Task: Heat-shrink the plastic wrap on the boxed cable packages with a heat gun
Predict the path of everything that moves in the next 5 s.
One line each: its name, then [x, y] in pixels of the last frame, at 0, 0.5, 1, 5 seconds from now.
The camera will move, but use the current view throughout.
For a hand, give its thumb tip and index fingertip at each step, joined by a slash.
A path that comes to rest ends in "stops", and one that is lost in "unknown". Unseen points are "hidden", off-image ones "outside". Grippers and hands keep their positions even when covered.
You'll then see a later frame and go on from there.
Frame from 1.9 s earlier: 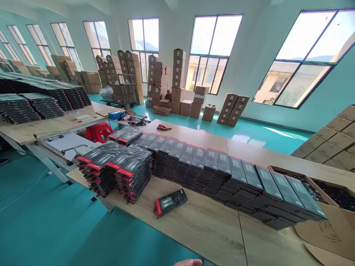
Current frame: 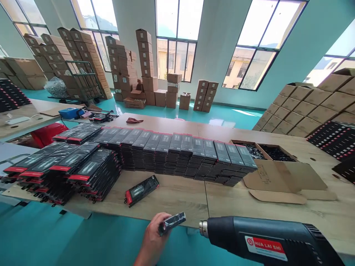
black heat gun: hidden hidden [239, 236] [212, 228]
plastic-wrapped black cable box: [172, 222] [181, 234] [177, 239] [140, 235]
left hand: [172, 224]/[174, 221] [174, 241]/[181, 236] [175, 245]/[180, 241] [135, 215]/[146, 209]

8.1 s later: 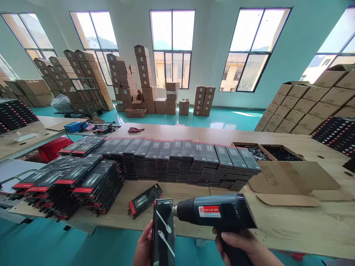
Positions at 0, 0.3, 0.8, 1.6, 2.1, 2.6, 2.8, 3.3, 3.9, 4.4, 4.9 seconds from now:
black heat gun: [217, 213] [216, 210] [218, 209] [205, 204] [210, 240] [218, 236] [219, 237] [215, 226] [216, 224] [225, 252] [216, 233]
plastic-wrapped black cable box: [164, 233] [166, 236] [167, 236] [163, 239] [157, 234] [147, 216] [146, 218] [147, 218] [147, 221] [146, 226] [155, 230]
left hand: [158, 223]/[165, 218] [162, 225]/[167, 227] [164, 225]/[169, 228] [161, 223]/[171, 223] [151, 218]/[164, 211] [138, 213]/[143, 203] [135, 214]/[141, 204] [135, 216]/[141, 207] [137, 218]/[142, 207] [137, 223]/[139, 216] [149, 221]/[150, 219]
right hand: [224, 227]/[217, 231] [221, 228]/[211, 230] [215, 226]/[209, 226] [208, 233]/[205, 234] outside outside [223, 265]/outside [215, 261]/outside [222, 252]/[211, 248] outside [224, 264]/[214, 262]

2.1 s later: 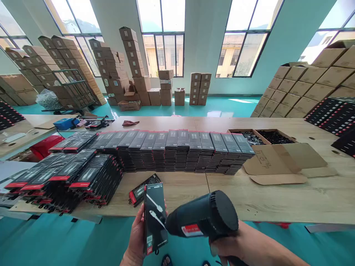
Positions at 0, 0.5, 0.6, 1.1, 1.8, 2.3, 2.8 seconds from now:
black heat gun: [202, 219] [209, 215] [211, 216] [207, 207] [207, 205] [217, 227] [208, 213]
plastic-wrapped black cable box: [155, 218] [144, 203] [144, 205] [145, 205] [145, 207] [144, 212] [152, 215]
left hand: [148, 205]/[160, 198] [135, 202]/[140, 192] [133, 202]/[138, 193] [132, 205]/[138, 196] [134, 206]/[139, 196] [135, 211]/[136, 205] [146, 207]/[147, 206]
right hand: [209, 247]/[212, 251] [214, 242]/[207, 242] [213, 240]/[206, 242] [205, 237]/[200, 242] [213, 228]/[203, 226] [229, 251]/[218, 251] [214, 238]/[206, 237]

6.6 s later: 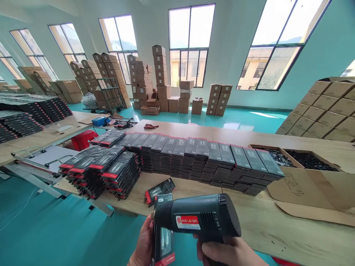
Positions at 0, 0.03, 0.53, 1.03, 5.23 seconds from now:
black heat gun: [202, 208] [201, 208] [209, 201] [197, 220] hidden
plastic-wrapped black cable box: [164, 235] [165, 233] [164, 229] [159, 224] outside
left hand: [160, 212]/[169, 213] [161, 211]/[170, 213] [160, 209]/[170, 210] [156, 205]/[167, 203] outside

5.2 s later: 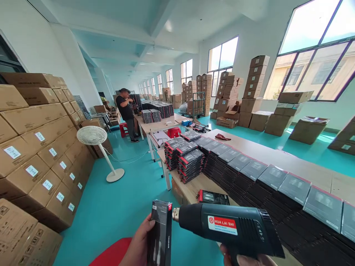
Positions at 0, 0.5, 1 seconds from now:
plastic-wrapped black cable box: [161, 235] [159, 224] [153, 231]
left hand: [158, 222]/[161, 213] [154, 234]/[151, 221] [149, 235]/[153, 224]

